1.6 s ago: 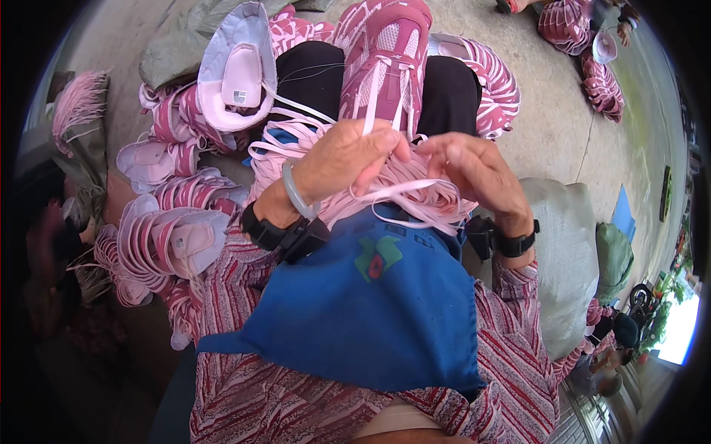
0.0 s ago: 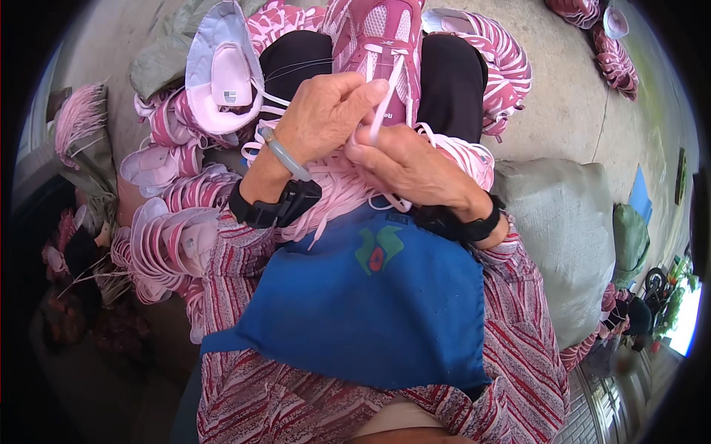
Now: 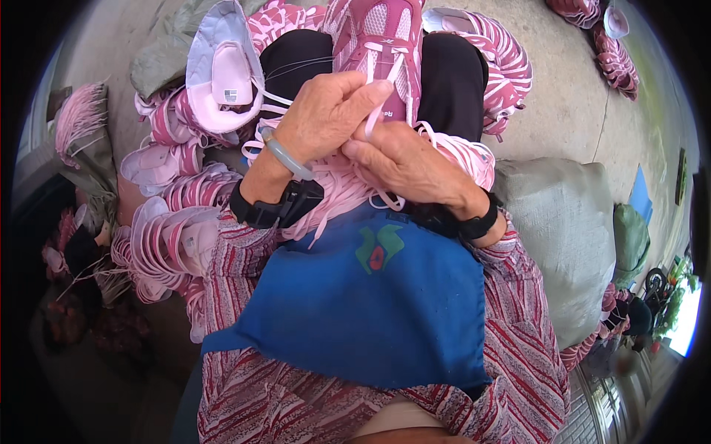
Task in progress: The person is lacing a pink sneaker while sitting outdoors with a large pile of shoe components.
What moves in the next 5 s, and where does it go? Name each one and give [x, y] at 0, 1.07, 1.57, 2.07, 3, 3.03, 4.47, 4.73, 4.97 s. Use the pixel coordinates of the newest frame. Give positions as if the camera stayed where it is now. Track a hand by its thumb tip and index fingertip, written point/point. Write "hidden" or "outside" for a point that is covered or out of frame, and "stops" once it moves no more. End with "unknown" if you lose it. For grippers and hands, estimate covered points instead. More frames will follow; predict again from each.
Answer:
pink sneaker upper: [380, 50] [375, 50] [364, 61] stops
pink shoelace: [391, 78] [369, 74] [400, 103] [365, 55] [343, 83] [346, 80] [382, 50] stops
left hand: [383, 90]/[372, 106] [368, 105]/[362, 86] [379, 179]/[378, 216] [67, 225]/[67, 220] [102, 163]/[102, 123] [122, 150]/[125, 109] [338, 60]/[332, 56] [338, 57]/[331, 50] [341, 47]/[329, 42]
right hand: [345, 142]/[348, 152] [418, 50]/[422, 48] [433, 69]/[395, 78] [513, 70]/[507, 72] [356, 117]/[357, 112] [355, 116]/[356, 112] [455, 74]/[450, 64] [439, 80]/[434, 72] [432, 74]/[433, 68]

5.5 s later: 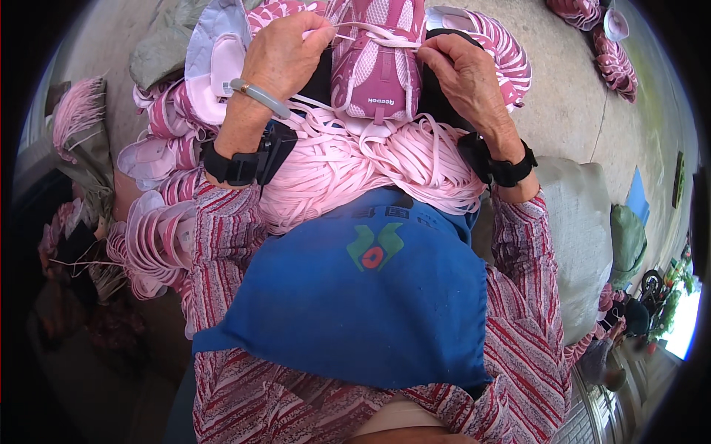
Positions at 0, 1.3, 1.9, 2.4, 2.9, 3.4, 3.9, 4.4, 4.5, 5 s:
pink sneaker upper: [380, 55] [386, 61] [388, 32] [379, 28] [362, 20] [374, 17] [379, 43] stops
pink shoelace: [387, 38] [391, 38] [390, 36] [381, 29] [369, 34] [387, 33] [377, 37] [399, 90] [429, 112] [396, 125]
left hand: [336, 32]/[325, 30] [365, 37]/[356, 32] [369, 53]/[368, 32] [368, 56]/[363, 32] [361, 51]/[356, 32] [354, 41]/[356, 32] [345, 53]/[332, 55] [445, 189]/[447, 187] [483, 268]/[478, 259] [390, 65]/[426, 94]
right hand: [424, 53]/[426, 47] [421, 68]/[427, 57] [421, 67]/[414, 52] [413, 58]/[414, 46] [366, 87]/[362, 80] [371, 51]/[379, 47] [384, 90]/[394, 96] [452, 122]/[423, 147] [436, 94]/[395, 109] [417, 264]/[398, 264]

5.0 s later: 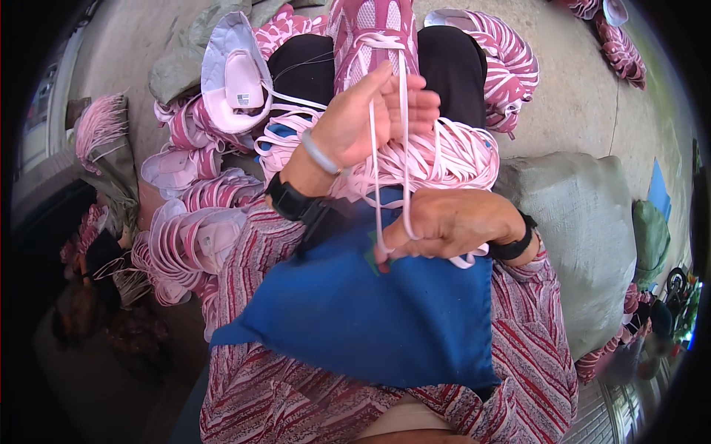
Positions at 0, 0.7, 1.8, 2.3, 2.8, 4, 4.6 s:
pink sneaker upper: [375, 40] [375, 40] [382, 49] [377, 61] stops
pink shoelace: [391, 122] [399, 79] [393, 74] [386, 73] [374, 64] [379, 55] [367, 58]
left hand: [383, 67]/[423, 92] [372, 100]/[368, 112] [369, 45]/[355, 62] [362, 58]/[357, 67] [349, 88]/[355, 115] [94, 241]/[93, 240] [191, 113]/[207, 97]
right hand: [419, 258]/[401, 259] [409, 98]/[389, 112] [407, 106]/[386, 124] [378, 146]/[379, 149] [393, 104]/[406, 99] [547, 38]/[542, 35] [374, 139]/[369, 128]

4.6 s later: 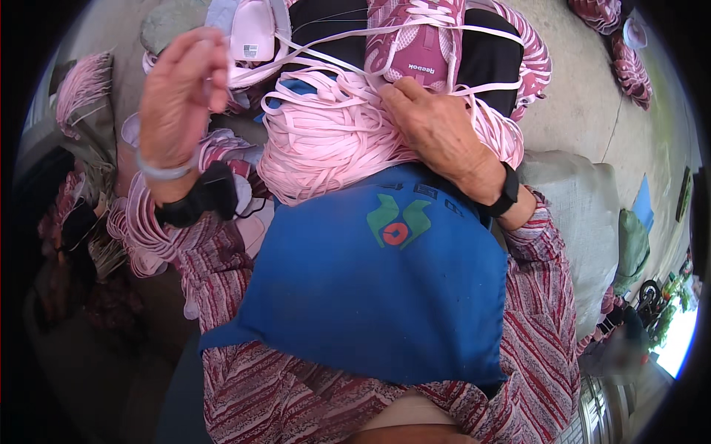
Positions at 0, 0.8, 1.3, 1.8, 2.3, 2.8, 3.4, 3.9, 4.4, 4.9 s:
pink sneaker upper: [416, 39] [416, 39] [416, 39] [416, 39] [420, 31] [420, 33] [416, 17] [415, 10] outside [441, 15]
pink shoelace: [417, 22] [423, 19] [421, 16] [424, 18] [425, 17] [427, 18] [420, 12] [420, 8] [401, 4] [417, 35]
left hand: [195, 53]/[216, 37] [380, 16]/[378, 10] [386, 9]/[377, 7] [393, 9]/[383, 15] [388, 16]/[379, 17] [399, 11]/[392, 15] [408, 31]/[396, 13] [389, 25]/[386, 7] [386, 20]/[382, 0] [448, 57]/[450, 86]
right hand: [399, 109]/[395, 97] [491, 62]/[493, 54] [470, 32]/[474, 31] [463, 32]/[467, 32] [443, 56]/[468, 49] [460, 48]/[462, 31] [423, 62]/[425, 50] [407, 33]/[411, 25] [400, 32]/[413, 28] [426, 196]/[415, 194]

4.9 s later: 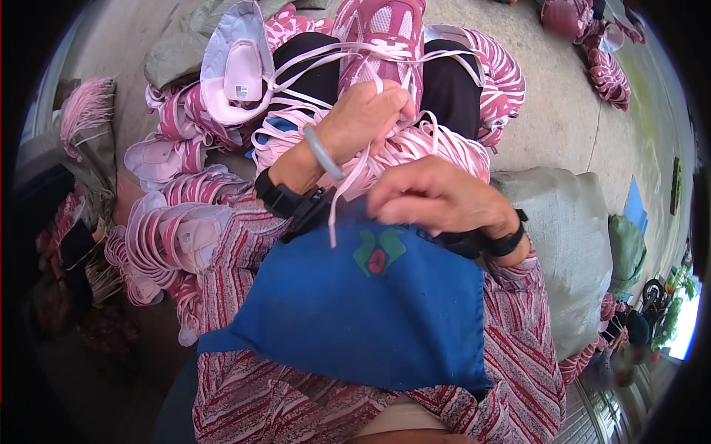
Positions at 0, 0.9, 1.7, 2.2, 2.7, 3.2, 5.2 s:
pink sneaker upper: [382, 47] [382, 47] [382, 47] [393, 66] [384, 71] stops
pink shoelace: [380, 72] [389, 93] [397, 92] [389, 91] [393, 92] [388, 87] [387, 69]
left hand: [407, 89]/[412, 115] [380, 100]/[395, 122] [375, 84]/[379, 91] [373, 65]/[363, 58] [354, 55]/[354, 58] [376, 110]/[380, 143] [346, 84]/[344, 80]
right hand: [391, 212]/[384, 213] [375, 227]/[372, 214] [382, 151]/[374, 157] [364, 167]/[366, 171] [381, 165]/[380, 178] [387, 154]/[376, 151] [462, 125]/[456, 114]

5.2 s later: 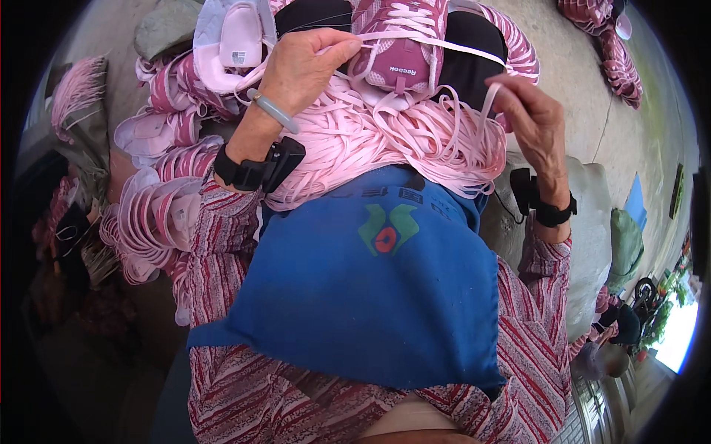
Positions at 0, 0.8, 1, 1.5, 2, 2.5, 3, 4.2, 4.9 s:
pink sneaker upper: [400, 39] [400, 39] [400, 39] [400, 39] [400, 39] [402, 37] [408, 35] [402, 32] [408, 18]
pink shoelace: [405, 36] [409, 33] [407, 35] [412, 31] [412, 34] [409, 33] [414, 29] [409, 23] [413, 23]
left hand: [358, 49]/[355, 45] [368, 19]/[363, 23] [363, 23]/[358, 32] [373, 28]/[367, 23] [378, 21]/[372, 21] [375, 25]/[369, 26] [381, 22]/[373, 21] stops
right hand: [485, 103]/[479, 91] [464, 88]/[458, 72] [464, 80]/[461, 71] [455, 37]/[459, 33] [451, 44]/[452, 39] [436, 54]/[452, 40] [446, 64]/[453, 45] [421, 55]/[423, 48] [400, 50]/[410, 48]

